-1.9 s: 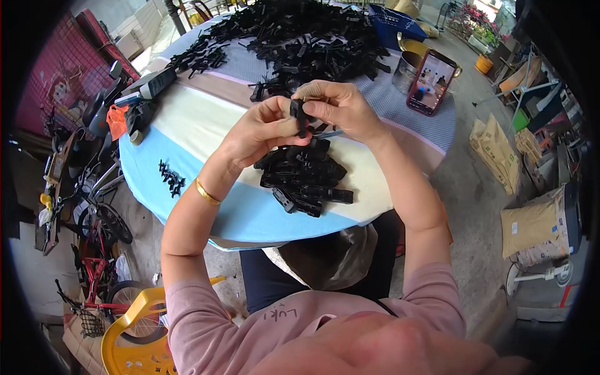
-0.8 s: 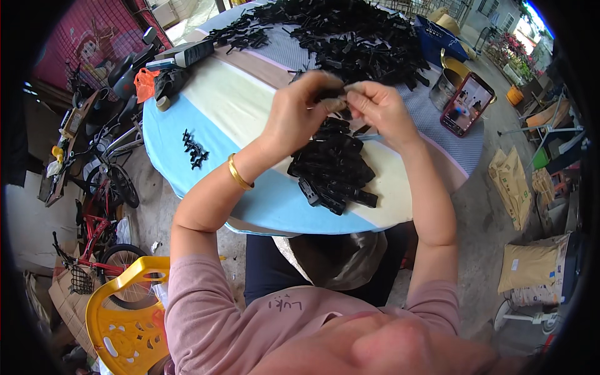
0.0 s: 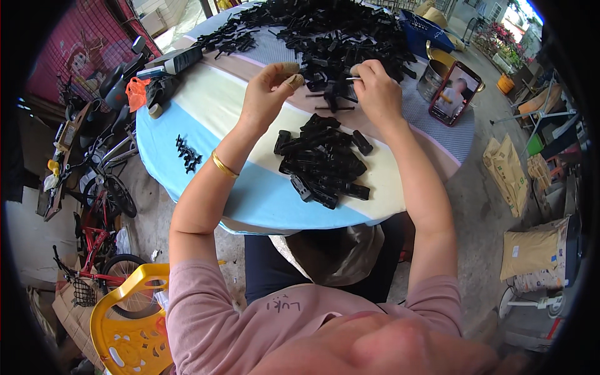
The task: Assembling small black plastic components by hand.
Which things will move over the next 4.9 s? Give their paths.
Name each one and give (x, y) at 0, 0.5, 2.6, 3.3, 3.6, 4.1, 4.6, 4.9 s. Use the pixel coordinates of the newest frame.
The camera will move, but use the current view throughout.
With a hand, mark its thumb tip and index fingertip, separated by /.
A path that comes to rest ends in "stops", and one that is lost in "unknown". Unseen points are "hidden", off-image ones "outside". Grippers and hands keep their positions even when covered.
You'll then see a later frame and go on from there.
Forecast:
metal nail clipper trimming tool with blue handle: (356, 79) (354, 123) (325, 98) (328, 98) (336, 88) (340, 92) (341, 119) (334, 109)
black plastic component: hidden (319, 99) (310, 93) (311, 94) (294, 80) (322, 93) (314, 89) (309, 97)
left hand: (299, 78)/(298, 71) (306, 117)/(319, 92) (313, 102)/(311, 89) (315, 99)/(312, 86) (290, 73)/(298, 65) (323, 104)/(328, 82) (320, 99)/(319, 80) (319, 102)/(319, 86)
right hand: (358, 78)/(357, 73) (330, 98)/(329, 91) (322, 98)/(318, 107) (329, 98)/(319, 101) (327, 98)/(328, 89) (325, 99)/(329, 92) (329, 95)/(321, 94) (327, 98)/(320, 100)

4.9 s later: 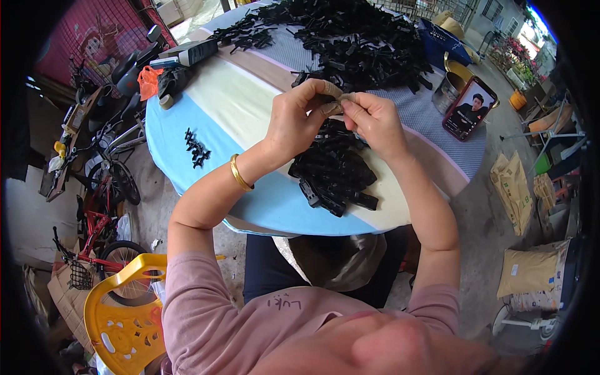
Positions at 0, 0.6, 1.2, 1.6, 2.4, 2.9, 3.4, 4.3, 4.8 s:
metal nail clipper trimming tool with blue handle: (349, 114) (356, 114) (366, 95) (363, 92) (340, 99) (342, 99) (341, 103) (354, 101) (335, 108)
black plastic component: hidden hidden (329, 92) (328, 92) (325, 93) (325, 98) (329, 105) (335, 101) (325, 103)
left hand: (335, 107)/(336, 90) (335, 121)/(341, 90) (332, 107)/(329, 72) (339, 138)/(345, 95) (336, 104)/(333, 84) (334, 106)/(334, 93) (342, 120)/(340, 78) (333, 112)/(329, 103) (330, 114)/(329, 100)
right hand: (343, 102)/(335, 104) (362, 117)/(360, 111) (357, 101)/(359, 95) (353, 98)/(355, 94) (345, 97)/(335, 96) (341, 102)/(331, 105) (332, 110)/(337, 100) (349, 106)/(345, 100) (342, 107)/(340, 114)

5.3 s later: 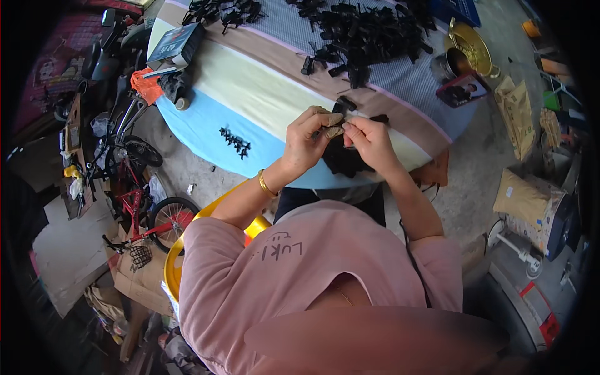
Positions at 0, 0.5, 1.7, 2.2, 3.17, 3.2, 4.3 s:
metal nail clipper trimming tool with blue handle: (345, 124) (393, 138) (392, 133) (386, 116) (369, 97) (369, 100) hidden
black plastic component: (336, 122) (297, 121) (293, 117) (322, 126) hidden hidden hidden
black plastic component: hidden hidden hidden hidden (351, 103) (351, 103) (365, 123)
left hand: (337, 129)/(337, 116) (295, 129)/(293, 113) (293, 126)/(287, 112) (320, 132)/(317, 117) (334, 112)/(322, 93) (338, 112)/(323, 92) (358, 127)/(368, 115)
right hand: (347, 125)/(348, 134) (394, 129)/(393, 135) (395, 120)/(398, 124) (376, 100)/(376, 96) (361, 96)/(361, 92) (362, 102)/(362, 98) (370, 145)/(370, 140)

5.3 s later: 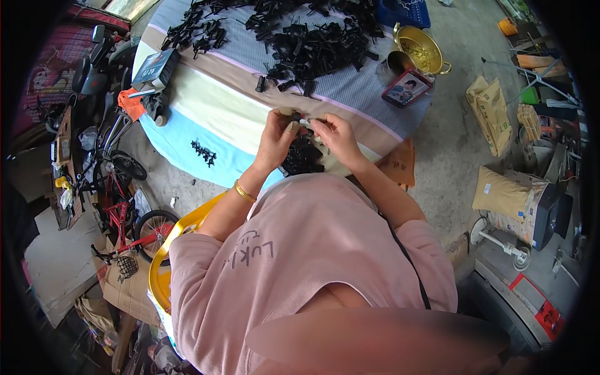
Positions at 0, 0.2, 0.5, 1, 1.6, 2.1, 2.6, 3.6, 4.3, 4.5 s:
metal nail clipper trimming tool with blue handle: (307, 124) (316, 119) (314, 118) (311, 127) (309, 127) (319, 129) (319, 128) (310, 132) (311, 102) (311, 96)
black plastic component: (295, 118) (298, 116) (301, 120) (301, 119) (300, 128) (303, 128) (308, 138) (299, 129) (300, 132) hidden
left hand: (295, 124)/(291, 111) (304, 129)/(303, 119) (303, 128)/(301, 117) (302, 126)/(303, 117) (302, 133)/(302, 125) (295, 120)/(306, 112) (307, 134)/(312, 119) (305, 133)/(303, 124) (297, 140)/(291, 124) (299, 144)/(294, 127)
right hand: (312, 125)/(311, 124) (309, 124)/(309, 119) (311, 122)/(310, 122) (312, 122)/(310, 130) (310, 128)/(310, 142) (312, 133)/(316, 123) (310, 136)/(313, 130) (312, 129)/(312, 141) (321, 107)/(325, 99) (313, 100)/(316, 94)

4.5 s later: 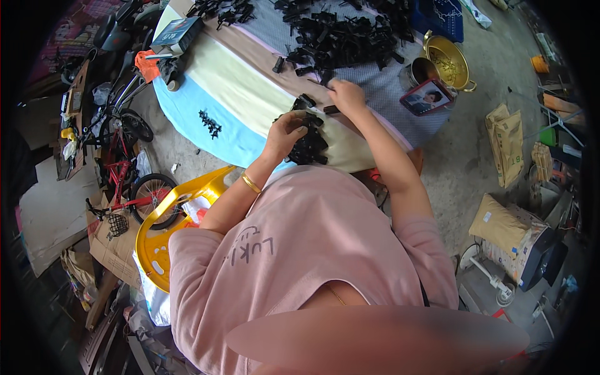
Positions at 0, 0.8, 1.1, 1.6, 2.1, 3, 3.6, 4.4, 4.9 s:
metal nail clipper trimming tool with blue handle: (328, 86) (329, 116) (329, 132) (328, 142) (333, 144) (330, 137) (328, 136) (325, 114) (323, 101)
black plastic component: (326, 78) (311, 121) (308, 110) (313, 107) (309, 118) (314, 123) (307, 122) (312, 123) hidden
black plastic component: hidden hidden hidden hidden hidden hidden hidden (306, 72) (309, 107)
left hand: (306, 131)/(304, 113) (310, 131)/(315, 109) (313, 122)/(311, 99) (315, 118)/(312, 103) (313, 121)/(313, 107) (322, 133)/(319, 113) (313, 126)/(310, 118) (310, 134)/(309, 115) (315, 129)/(294, 96)
right hand: (329, 90)/(334, 85) (322, 138)/(321, 130) (329, 126)/(329, 123) (321, 112)/(319, 117) (321, 119)/(318, 127) (319, 125)/(322, 121) (319, 123)/(317, 129) (317, 74)/(320, 71) (316, 106)/(314, 99)

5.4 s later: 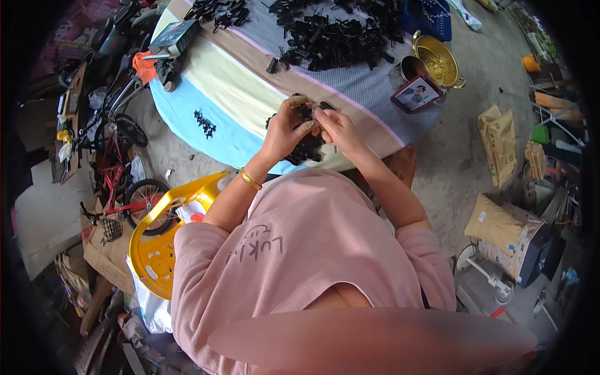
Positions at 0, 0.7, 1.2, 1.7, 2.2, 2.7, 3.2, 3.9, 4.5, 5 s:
metal nail clipper trimming tool with blue handle: (324, 124) (291, 122) (295, 113) (299, 114) (324, 121) (308, 110) (300, 105) (302, 114) (348, 115) (387, 120)
black plastic component: (305, 112) (281, 108) (286, 106) (286, 114) (295, 104) (297, 120) (296, 98) (290, 115) hidden hidden
left hand: (312, 124)/(303, 101) (284, 118)/(289, 97) (290, 114)/(291, 98) (291, 118)/(290, 106) (298, 121)/(300, 85) (294, 120)/(295, 116) (292, 105)/(294, 91) (292, 119)/(293, 104) (280, 71)/(271, 61) (273, 75)/(269, 68)
right hand: (316, 116)/(311, 121) (292, 112)/(287, 113) (297, 110)/(293, 112) (299, 113)/(297, 122) (313, 103)/(314, 96) (299, 114)/(298, 106) (305, 103)/(300, 105) (303, 115)/(303, 120) (373, 176)/(374, 170) (394, 261)/(391, 219)

